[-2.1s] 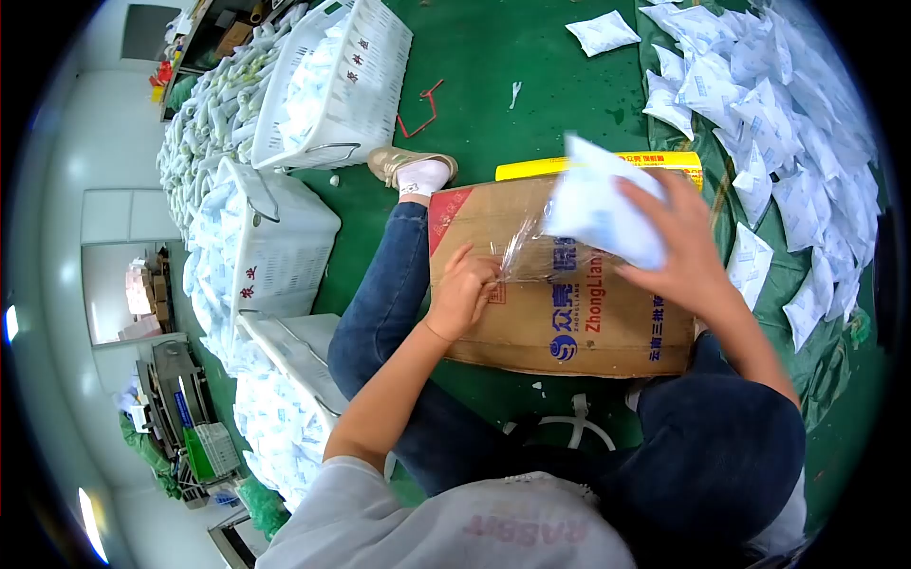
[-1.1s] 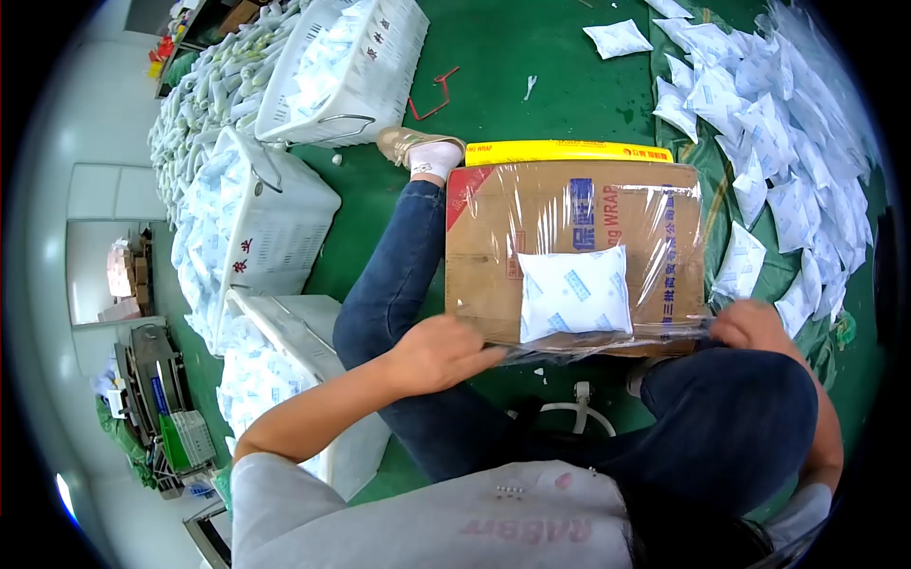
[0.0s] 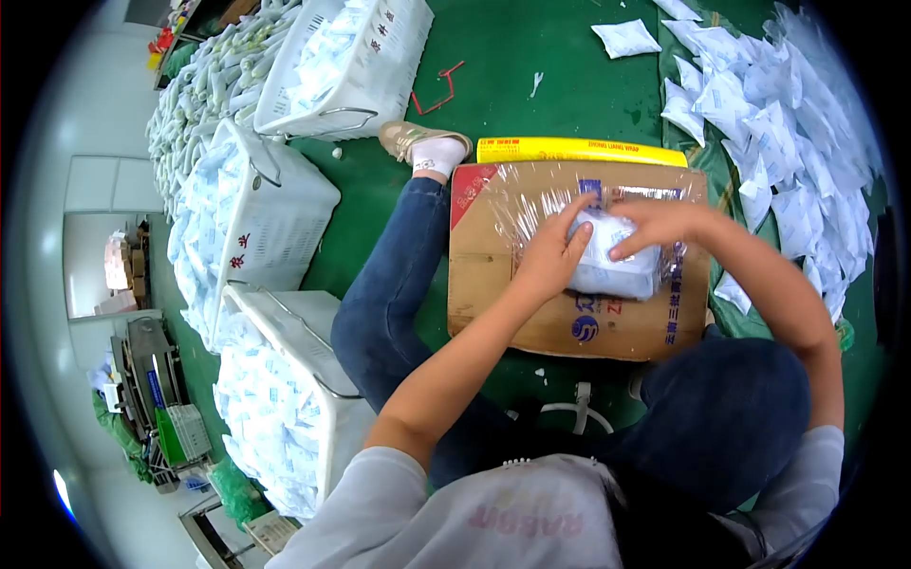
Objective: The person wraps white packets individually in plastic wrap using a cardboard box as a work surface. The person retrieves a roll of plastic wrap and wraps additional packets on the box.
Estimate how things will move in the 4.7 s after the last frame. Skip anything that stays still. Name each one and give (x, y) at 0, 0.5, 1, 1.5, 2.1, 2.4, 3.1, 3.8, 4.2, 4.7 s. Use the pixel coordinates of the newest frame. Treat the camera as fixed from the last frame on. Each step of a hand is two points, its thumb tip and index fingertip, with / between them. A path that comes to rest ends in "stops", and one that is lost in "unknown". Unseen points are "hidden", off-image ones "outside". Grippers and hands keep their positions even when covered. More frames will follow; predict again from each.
white packet with blue print: (613, 255) (588, 242) (575, 304) (544, 475) (629, 373) (585, 270) (616, 196) hidden hidden hidden
white packet with blue print: (732, 292) (732, 292) (732, 292) (732, 292) (732, 292) (732, 292) (732, 292) (732, 292) (768, 257) (597, 191)
left hand: (586, 220)/(586, 199) (576, 201)/(568, 168) (619, 220)/(640, 190) (619, 215)/(635, 186) (590, 379)/(580, 331) (501, 311)/(539, 265) (654, 309)/(585, 222) (458, 79)/(482, 85) (529, 294)/(530, 256) (520, 275)/(530, 268)
right hand: (615, 259)/(603, 237) (624, 259)/(592, 217) (605, 332)/(577, 285) (573, 504)/(546, 476) (616, 421)/(623, 356) (591, 317)/(614, 193) (760, 130)/(606, 130) (765, 260)/(787, 255) (752, 262)/(767, 260) (621, 228)/(586, 175)

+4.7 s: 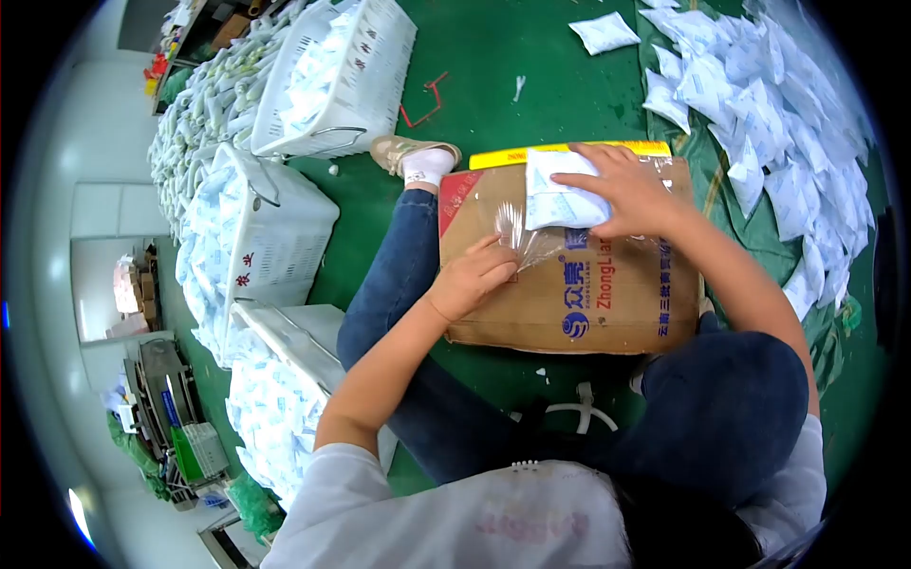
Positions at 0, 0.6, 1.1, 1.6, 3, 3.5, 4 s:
white packet with blue print: (567, 189) (577, 198) (617, 285) (597, 251) (553, 339) (590, 382) (534, 311)
left hand: (505, 276)/(514, 269) (510, 278)/(518, 269) (601, 269)/(601, 261) (597, 203)/(597, 196) (598, 224)/(612, 182) (444, 214)/(466, 192) (491, 293)/(478, 266)
right hand: (600, 223)/(559, 175) (665, 244)/(667, 240) (629, 254)/(629, 248) (616, 282)/(594, 252) (581, 369)/(558, 341) (602, 411)/(585, 355) (545, 335)/(527, 179)

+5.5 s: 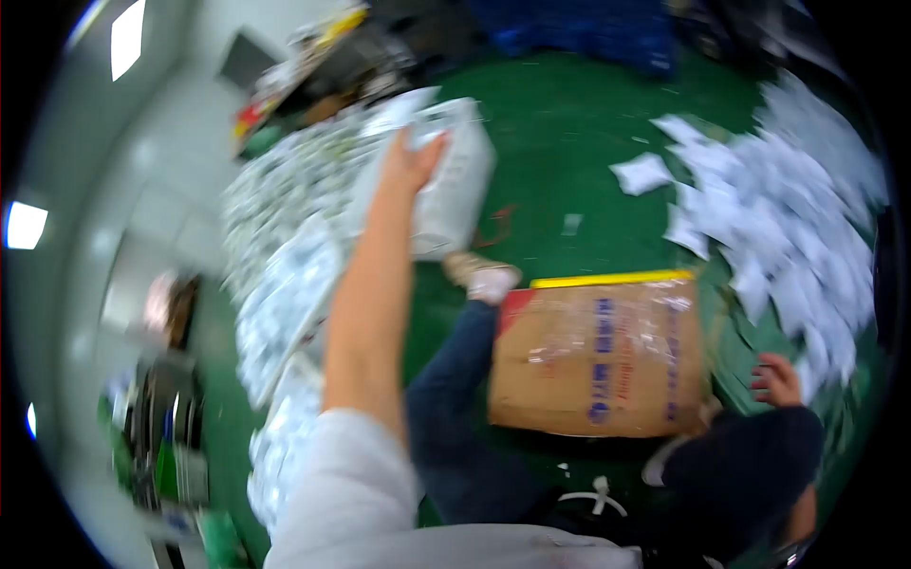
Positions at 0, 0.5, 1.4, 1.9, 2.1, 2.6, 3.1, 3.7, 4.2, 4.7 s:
white packet with blue print: (791, 295) (791, 295) (600, 303) (605, 311) (606, 355) (618, 350) (596, 337) (607, 336) (595, 352) (598, 387)
left hand: (405, 129)/(431, 139) (599, 351)/(604, 347) (544, 355)/(548, 345) (538, 354)/(542, 346) (503, 411)/(510, 402) (617, 304)/(614, 302) (556, 288)/(555, 273) (595, 302)/(598, 315) (626, 322)/(642, 292) (615, 355)/(640, 317)
right hand: (765, 372)/(762, 360) (759, 324)/(777, 286) (627, 327)/(602, 288) (672, 363)/(675, 360) (713, 407)/(717, 400) (626, 302)/(630, 291) (621, 353)/(607, 317) (617, 350)/(600, 316) (622, 369)/(597, 345) (613, 403)/(600, 383)

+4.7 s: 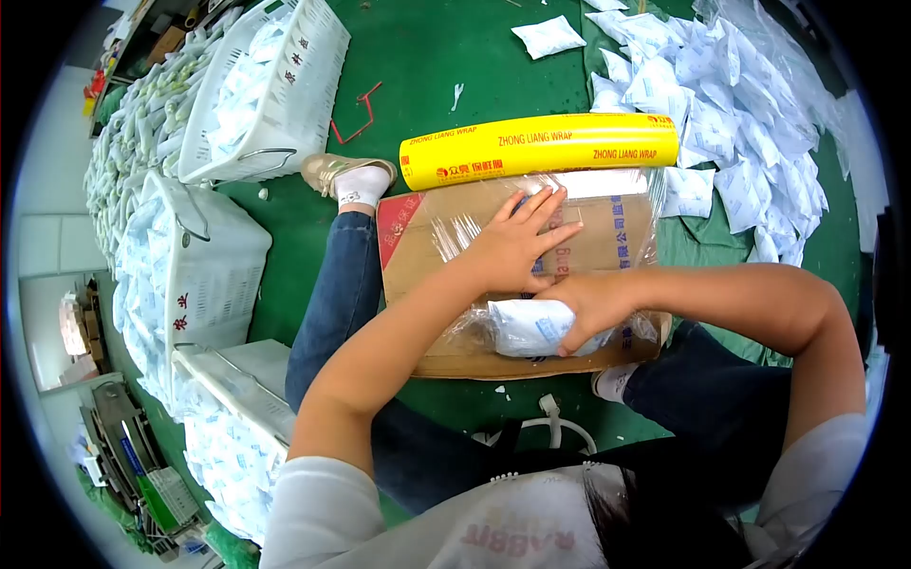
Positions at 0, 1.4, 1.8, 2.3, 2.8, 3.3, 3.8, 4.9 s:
white packet with blue print: (535, 327) (596, 428) (619, 395) outside outside (450, 375) (136, 272) (345, 155)
left hand: (550, 277)/(581, 225) (483, 271)/(475, 225) (452, 479)/(486, 408) outside outside (438, 349)/(452, 279) (38, 326)/(183, 99) (183, 139)/(348, 49)
right hand: (565, 358)/(538, 324) (605, 444)/(583, 430) (678, 429)/(583, 355) unknown

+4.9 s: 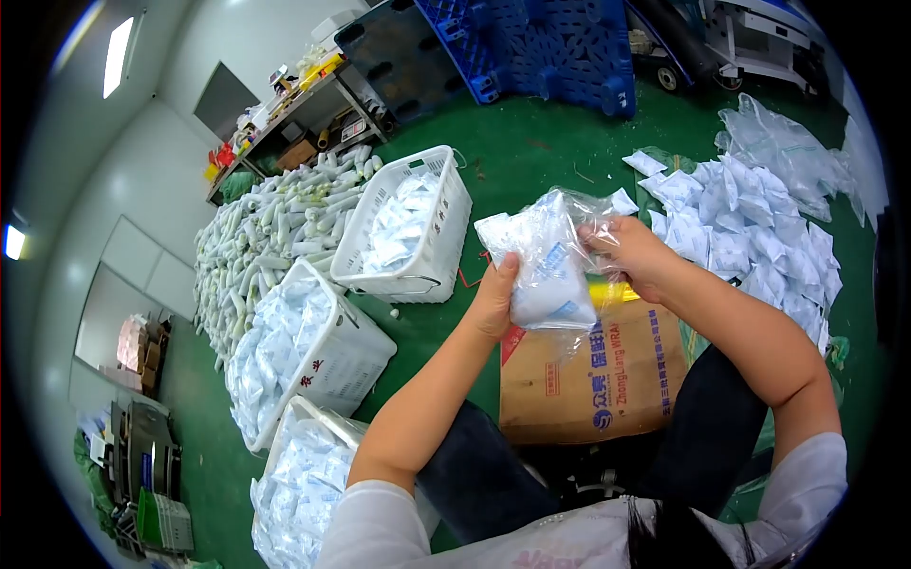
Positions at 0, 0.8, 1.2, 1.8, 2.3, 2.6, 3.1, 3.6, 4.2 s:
white packet with blue print: (542, 267) (521, 245) (462, 227) (515, 219) (588, 320) (635, 350) (585, 333) (595, 305) (605, 252)
left hand: (509, 250)/(534, 236) (494, 227)/(515, 223) (427, 215)/(440, 212) (462, 209)/(511, 186) (597, 281)/(610, 281) (625, 335)/(637, 320) (596, 296)/(591, 300) (548, 272)/(554, 285) (390, 253)/(427, 237)
right hand: (579, 228)/(568, 236) (592, 228)/(578, 187) (591, 191)/(576, 200) (533, 440)/(488, 458) (580, 247)/(577, 243) (608, 265)/(614, 271) (587, 324)/(570, 248) (592, 294)/(593, 268) (617, 225)/(615, 233)

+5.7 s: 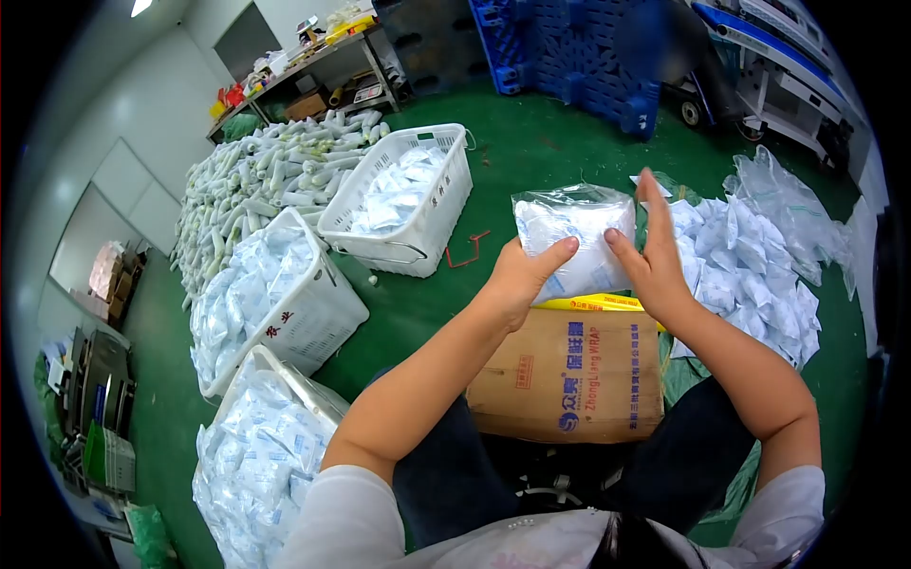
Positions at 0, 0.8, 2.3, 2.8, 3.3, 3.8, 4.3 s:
white packet with blue print: (575, 245) (584, 283) hidden hidden hidden hidden hidden
yellow roll of plastic wrap: (594, 304) (594, 304) (594, 304) (594, 304) (602, 307) (547, 228) (249, 199)
smartphone: hidden hidden (714, 497) (721, 416) (695, 256) (672, 323) hidden
left hand: (572, 239)/(571, 230) (544, 223)/(537, 213) (523, 294)/(524, 285) (466, 378)/(471, 361) (557, 283)/(540, 291) (503, 216)/(501, 233) (195, 205)/(204, 225)
right hand: (613, 232)/(646, 176) (609, 298)/(596, 280) (704, 489)/(704, 511) (799, 436)/(812, 443) (711, 239)/(696, 251) (685, 301)/(676, 315) outside/(471, 18)

